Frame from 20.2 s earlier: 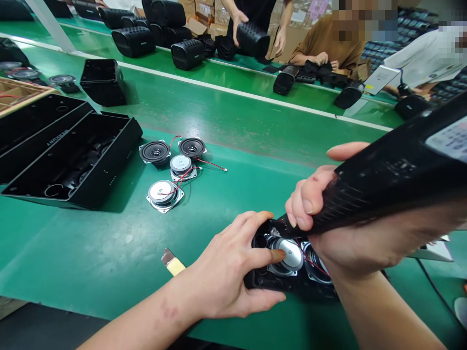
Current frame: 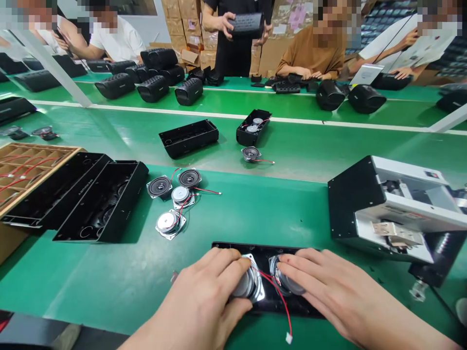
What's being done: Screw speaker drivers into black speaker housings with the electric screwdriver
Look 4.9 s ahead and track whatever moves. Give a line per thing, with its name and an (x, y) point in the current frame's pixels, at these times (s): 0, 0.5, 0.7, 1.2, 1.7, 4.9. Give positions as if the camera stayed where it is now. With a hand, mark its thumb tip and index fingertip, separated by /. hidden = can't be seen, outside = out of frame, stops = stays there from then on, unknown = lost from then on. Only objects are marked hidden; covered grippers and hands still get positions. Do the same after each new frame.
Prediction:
black electric screwdriver: (445, 248) (445, 248) (445, 248) (445, 248) (445, 248) outside
black speaker housing: (266, 280) (266, 280) (266, 280) (266, 280) (266, 280) (285, 271)
silver speaker driver with red wire: (244, 279) (244, 274) (251, 272) (247, 268) (249, 267) hidden
silver speaker driver with red wire: (289, 275) (287, 272) (289, 272) (288, 272) (286, 272) (308, 272)
left hand: (239, 299)/(253, 271) (238, 288)/(254, 281) (243, 288)/(261, 282) (239, 283)/(257, 273) (244, 282)/(260, 268) (294, 307)/(310, 273)
right hand: (309, 283)/(280, 268) (299, 286)/(280, 264) stops

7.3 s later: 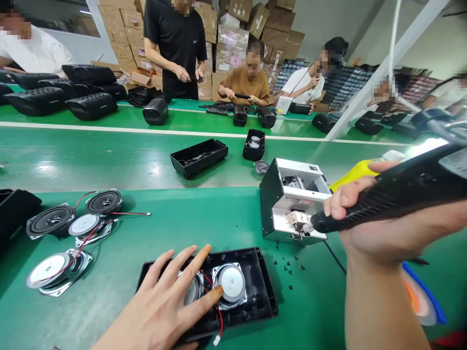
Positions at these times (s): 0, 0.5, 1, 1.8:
black electric screwdriver: (401, 190) (320, 206) (228, 224) (206, 218)
black speaker housing: (208, 295) (216, 294) (220, 293) (216, 294)
left hand: (172, 324)/(221, 289) (197, 335)/(225, 288) (189, 348)/(222, 292) outside/(223, 290)

